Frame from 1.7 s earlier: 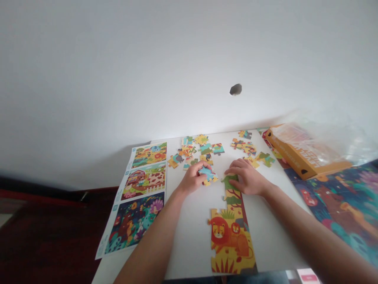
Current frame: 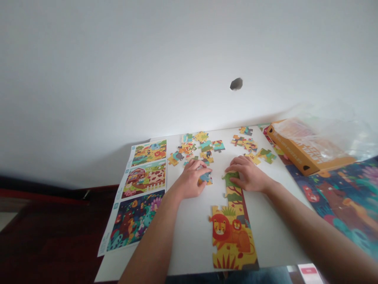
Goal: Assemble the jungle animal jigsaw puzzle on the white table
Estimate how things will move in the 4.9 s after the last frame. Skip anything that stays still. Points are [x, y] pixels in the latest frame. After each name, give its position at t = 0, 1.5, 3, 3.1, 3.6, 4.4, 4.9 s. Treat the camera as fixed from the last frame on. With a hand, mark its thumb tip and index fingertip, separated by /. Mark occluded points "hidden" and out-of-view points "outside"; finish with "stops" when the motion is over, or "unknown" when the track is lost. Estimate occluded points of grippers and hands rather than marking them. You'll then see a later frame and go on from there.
assembled lion puzzle section: [235, 229] [235, 229] [235, 222] [235, 222] [234, 220] stops
blue elephant puzzle piece: [206, 178] [201, 178] [193, 175] stops
yellow puzzle piece with red patch: [253, 159] [248, 160] [237, 158] stops
left hand: [205, 182]/[213, 172] [203, 180]/[209, 175] [226, 195]/[233, 186] [226, 195]/[233, 186] [226, 192]/[233, 184] stops
right hand: [232, 180]/[226, 174] [250, 157]/[248, 152] [241, 161]/[237, 154] [241, 161]/[237, 153] [241, 161]/[236, 154] [240, 161]/[236, 154] [243, 163]/[238, 152]

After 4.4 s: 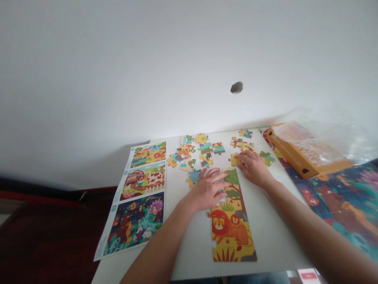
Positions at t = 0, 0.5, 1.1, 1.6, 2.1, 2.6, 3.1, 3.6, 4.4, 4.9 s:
yellow puzzle piece with red patch: [236, 160] [236, 160] [226, 165] [215, 170] [213, 175] [217, 175] [217, 174] [215, 171] [211, 164] [211, 162]
yellow patterned puzzle piece: [247, 147] [247, 147] [247, 147] [247, 147] [247, 147] [247, 147] [247, 147] [247, 147] [239, 149] [239, 150]
left hand: [226, 195]/[232, 187] [225, 193]/[231, 185] [223, 188]/[222, 163] [215, 178]/[215, 166] [213, 182]/[214, 171] [216, 182]/[216, 168] [217, 183]/[219, 174] [214, 176]/[215, 168] [206, 166]/[208, 167] [205, 165]/[208, 162]
right hand: [240, 163]/[236, 157] [242, 165]/[238, 155] [231, 173]/[230, 157] [226, 184]/[222, 165] [226, 184]/[223, 165] [226, 184]/[222, 165] [226, 184]/[222, 166] [227, 182]/[224, 167] [239, 162]/[238, 153] [246, 155]/[241, 147]

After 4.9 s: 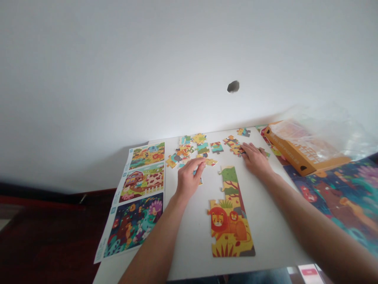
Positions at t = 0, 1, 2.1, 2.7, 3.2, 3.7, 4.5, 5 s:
blue, gray and yellow puzzle piece: [243, 132] [243, 132] [243, 150] [221, 164] [214, 170] [211, 171] [211, 172] [204, 162]
green and yellow puzzle piece: [264, 153] [264, 153] [264, 153] [264, 153] [264, 153] [264, 153] [255, 153] [245, 155]
yellow patterned puzzle piece: [237, 149] [228, 142] stops
left hand: [203, 165]/[207, 162] [202, 166]/[205, 162] [205, 169]/[209, 164] [219, 179]/[215, 161] [215, 180]/[214, 162] [213, 178]/[210, 163] [213, 177]/[213, 165] [204, 168]/[201, 158]
right hand: [244, 154]/[240, 146] [236, 158]/[234, 152] [241, 152]/[244, 149] [227, 159]/[228, 157] [224, 165]/[220, 164] [231, 163]/[225, 160] [258, 157]/[259, 149] [243, 159]/[248, 150]

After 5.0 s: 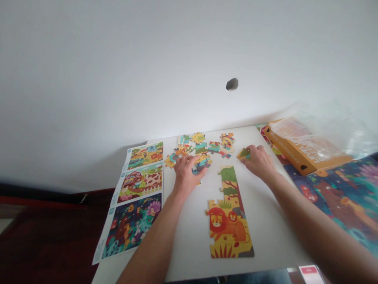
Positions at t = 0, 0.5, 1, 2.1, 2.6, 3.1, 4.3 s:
yellow puzzle piece with red patch: [204, 158] [204, 159] [204, 160] [205, 160] [205, 160] [206, 161] [211, 161]
blue, gray and yellow puzzle piece: [203, 162] [217, 172] [246, 148] stops
left hand: [204, 168]/[200, 157] [220, 178]/[217, 164] [208, 173]/[208, 165] [208, 173]/[208, 165] [208, 173]/[208, 166] [204, 169]/[203, 162] [199, 164]/[196, 152]
right hand: [243, 158]/[248, 149] [223, 167]/[219, 155] [252, 148]/[252, 143] [227, 170]/[225, 168] [230, 167]/[226, 168] [229, 167]/[225, 168] [218, 177]/[213, 166]

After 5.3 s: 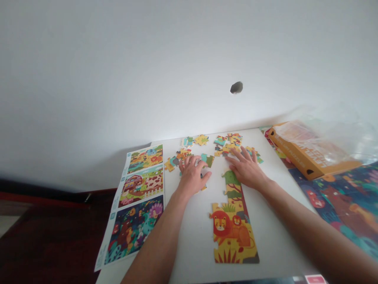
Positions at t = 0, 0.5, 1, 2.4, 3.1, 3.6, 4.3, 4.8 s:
teal and green foliage puzzle piece: [207, 160] [211, 166] [212, 166] [217, 176] stops
left hand: [209, 172]/[207, 168] [210, 174]/[212, 168] [210, 173]/[211, 171] [217, 182]/[221, 164] [218, 181]/[224, 167] [220, 182]/[223, 180] [222, 182]/[225, 165] [217, 183]/[220, 177]
right hand: [232, 166]/[225, 159] [229, 169]/[225, 163] [225, 179]/[222, 168] [235, 174]/[234, 168] stops

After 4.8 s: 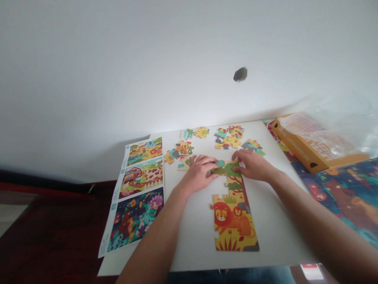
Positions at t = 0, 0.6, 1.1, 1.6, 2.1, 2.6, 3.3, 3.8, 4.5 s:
teal and green foliage puzzle piece: [218, 167] [219, 170] [219, 168] [208, 159] [208, 159] [208, 159] [208, 159] [208, 159] hidden
green treetop puzzle piece: [184, 164] [184, 164] [184, 164] [186, 164] [188, 163] [190, 163] [191, 166] [209, 164] [219, 162]
left hand: [218, 175]/[220, 170] [220, 177]/[224, 163] [222, 174]/[227, 158] [191, 158]/[187, 154] [195, 158]/[194, 150] [182, 157]/[187, 152] [192, 165]/[187, 160] [206, 157]/[206, 154] [210, 158]/[212, 153]
right hand: [235, 167]/[234, 161] [235, 167]/[235, 161] [235, 168]/[235, 162] [235, 168]/[236, 162] [235, 168]/[236, 162] [236, 167]/[236, 162] [236, 168]/[236, 162] [235, 168]/[234, 162] [228, 161]/[232, 166]

